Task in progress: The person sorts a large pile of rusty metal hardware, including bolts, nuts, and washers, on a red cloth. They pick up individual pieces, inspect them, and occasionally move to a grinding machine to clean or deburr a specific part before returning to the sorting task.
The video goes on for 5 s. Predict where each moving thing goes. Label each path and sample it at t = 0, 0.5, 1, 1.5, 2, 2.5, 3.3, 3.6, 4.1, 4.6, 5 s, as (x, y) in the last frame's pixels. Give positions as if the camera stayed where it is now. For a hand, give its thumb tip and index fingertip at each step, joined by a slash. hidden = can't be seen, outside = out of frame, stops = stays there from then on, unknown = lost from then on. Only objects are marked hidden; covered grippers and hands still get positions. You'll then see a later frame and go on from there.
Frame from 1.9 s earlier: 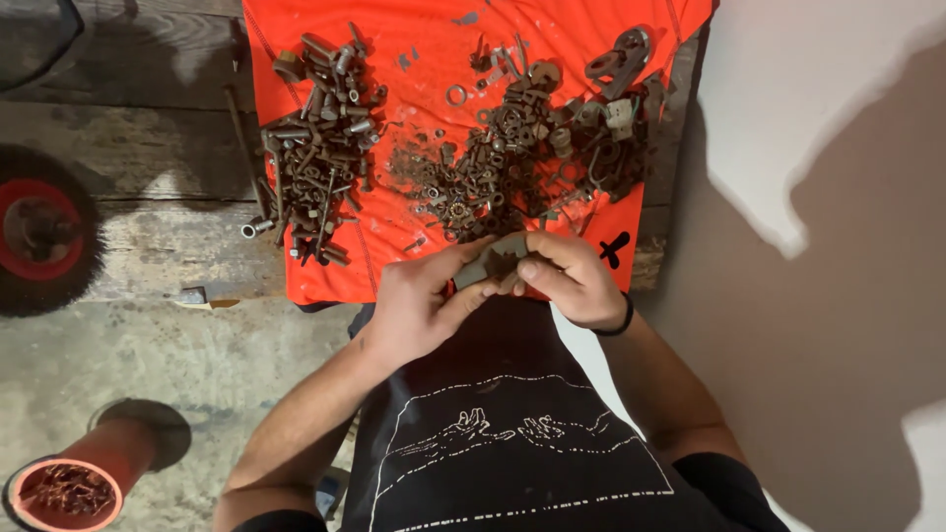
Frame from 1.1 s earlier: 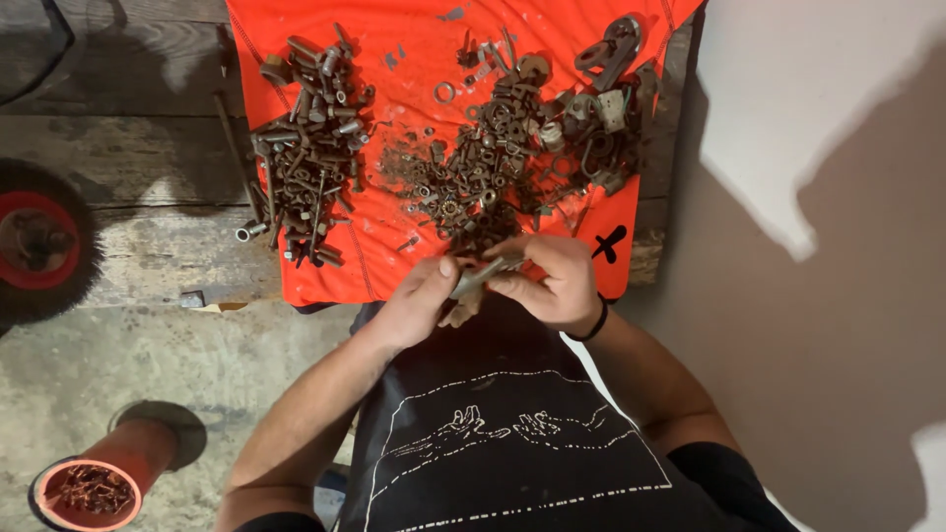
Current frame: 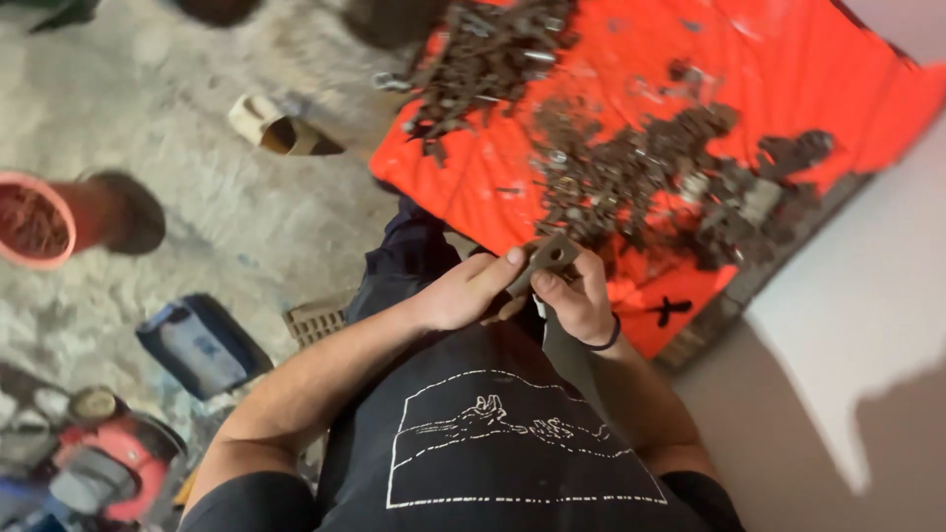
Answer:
metal bracket with hole and tube end: (541, 262) (336, 167) (226, 46) (197, 130) (138, 103) outside outside outside outside outside outside
left hand: (512, 246)/(504, 312) (309, 164)/(322, 181) (218, 53)/(236, 61) (76, 85)/(118, 73) (58, 82)/(93, 85) outside outside outside outside outside outside
right hand: (543, 272)/(533, 260) (347, 151)/(335, 155) (195, 54)/(215, 53) (183, 147)/(192, 136) (172, 130)/(165, 123) outside outside outside outside outside outside

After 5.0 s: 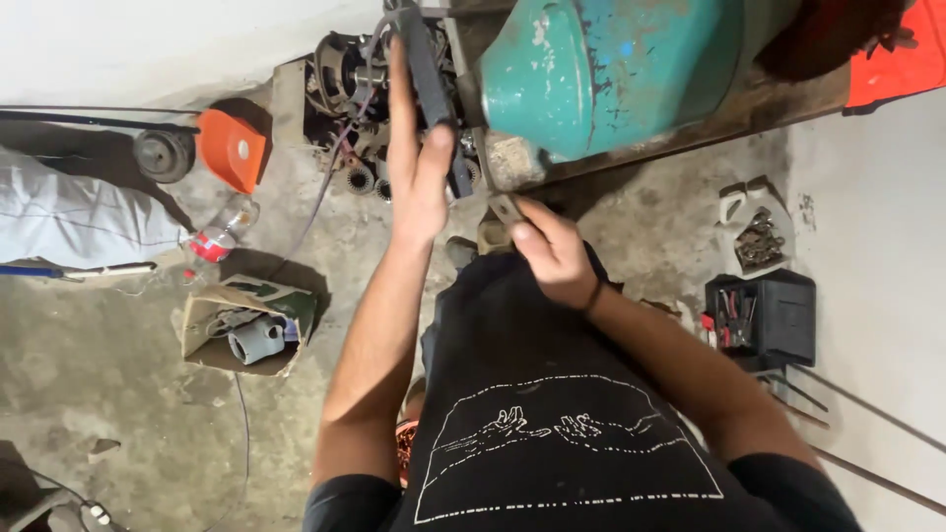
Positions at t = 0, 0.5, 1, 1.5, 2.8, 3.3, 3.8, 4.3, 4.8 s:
metal bracket with hole and tube end: (506, 211) (581, 294) (584, 342) (547, 305) (529, 276) (542, 277) (510, 301) (552, 293) (663, 338)
left hand: (445, 134)/(393, 59) (582, 307)/(585, 264) (574, 358)/(582, 325) (524, 305)/(531, 279) (497, 282)/(505, 235) (532, 296)/(522, 219) (540, 307)/(532, 254) (537, 320)/(535, 302) (653, 331)/(645, 326)
right hand: (515, 231)/(507, 206) (594, 312)/(563, 294) (555, 355)/(553, 331) (578, 367)/(547, 315) (551, 297)/(555, 270) (550, 294)/(561, 264) (528, 312)/(524, 274) (553, 311)/(562, 271) (669, 358)/(670, 337)

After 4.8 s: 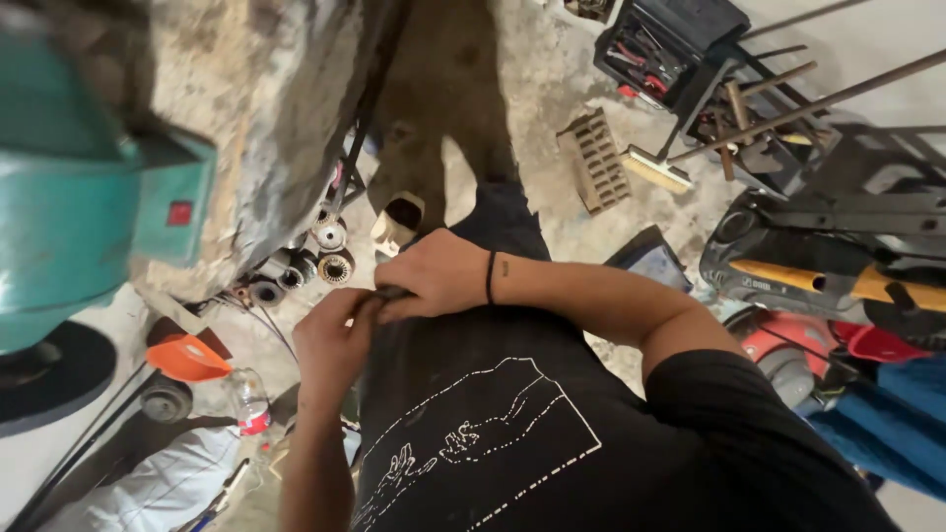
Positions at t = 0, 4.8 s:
metal bracket with hole and tube end: (384, 296) (534, 68)
right hand: (384, 320)/(389, 288) (516, 72)/(524, 62)

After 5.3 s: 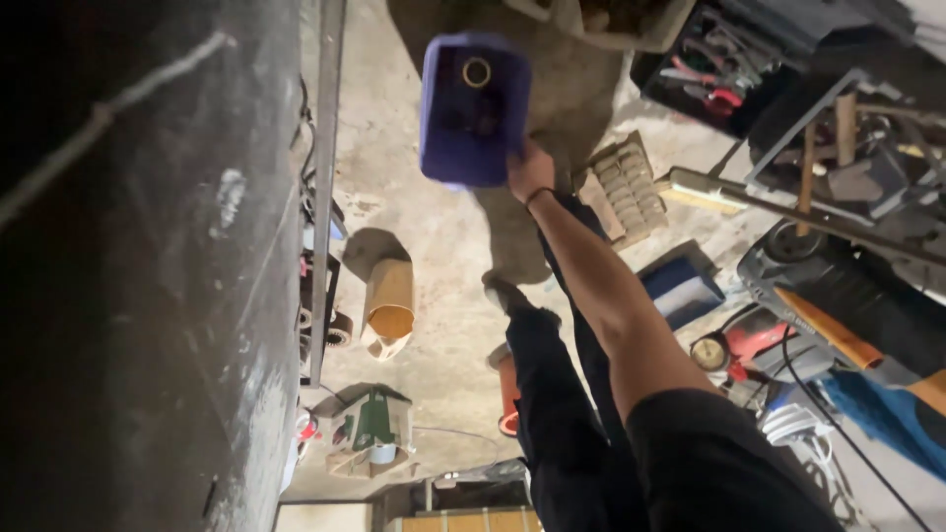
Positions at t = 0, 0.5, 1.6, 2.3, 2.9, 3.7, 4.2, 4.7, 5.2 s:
metal bracket with hole and tube end: (495, 122) (423, 46) hidden hidden hidden hidden hidden hidden hidden
purple plastic container: (473, 112) outside hidden hidden hidden hidden hidden hidden hidden
right hand: (511, 148)/(516, 137) (419, 47)/(422, 32) outside unknown

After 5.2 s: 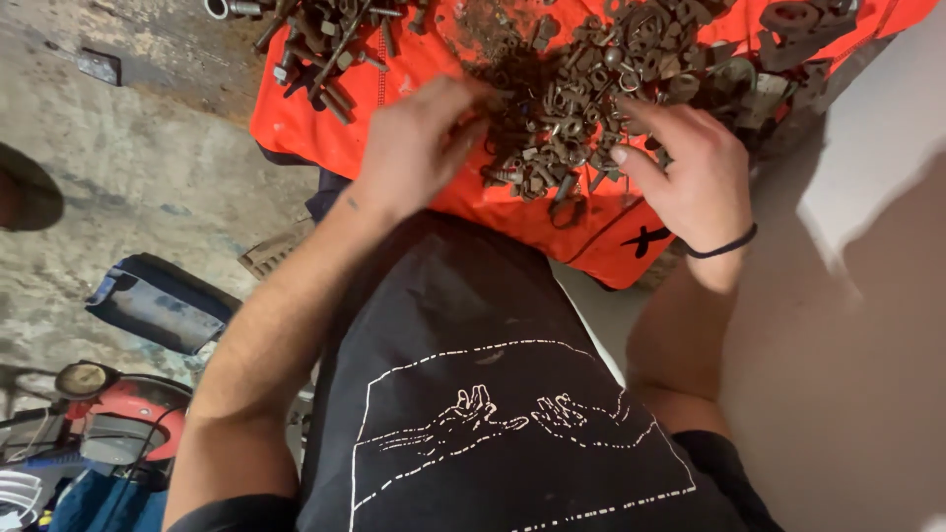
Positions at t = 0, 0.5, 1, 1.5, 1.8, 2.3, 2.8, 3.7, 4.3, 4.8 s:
small metal fitting: hidden hidden hidden (538, 9) (523, 80) (495, 215) (501, 224) (511, 218) (519, 210) (691, 92)
left hand: (483, 127)/(489, 98) (488, 79)/(496, 65) (422, 178)/(422, 162) (442, 189)/(443, 170) (450, 204)/(456, 180) (484, 237)/(488, 207) (496, 248)/(479, 241) (492, 234)/(490, 224) (509, 226)/(503, 203) (487, 187)/(495, 143)
right hand: (617, 152)/(622, 101) (579, 143)/(587, 107) (541, 27)/(552, 9) (542, 32)/(550, 2) (534, 138)/(541, 127) (496, 222)/(519, 200) (503, 240)/(526, 214) (520, 229)/(517, 197) (541, 209)/(511, 198) (680, 113)/(701, 96)

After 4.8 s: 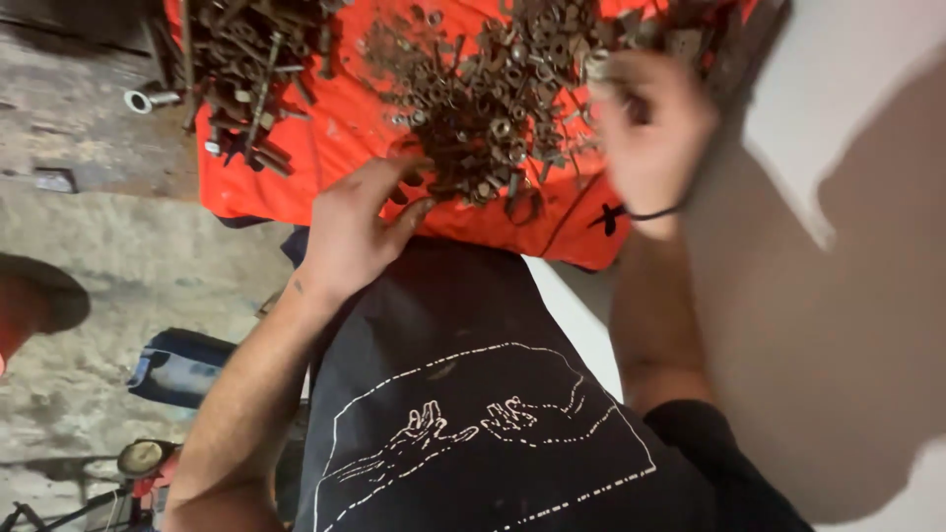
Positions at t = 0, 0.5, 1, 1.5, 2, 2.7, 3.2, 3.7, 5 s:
small rusty bolt: hidden hidden (535, 10) (441, 159) hidden hidden hidden hidden hidden
small rusty nut: hidden hidden hidden hidden hidden outside (427, 172) hidden hidden
left hand: (426, 205)/(421, 163) (426, 201)/(423, 171) (418, 204)/(410, 179) (428, 178)/(428, 138) (226, 28)/outside (328, 164)/(313, 118) (429, 174)/(427, 162) (468, 34)/outside outside
right hand: (595, 90)/(608, 69) (649, 70)/(650, 46) (542, 24)/(543, 6) (462, 158)/(463, 138) outside (517, 4)/outside (441, 184)/(440, 166) (690, 87)/(694, 61) (682, 57)/(707, 9)

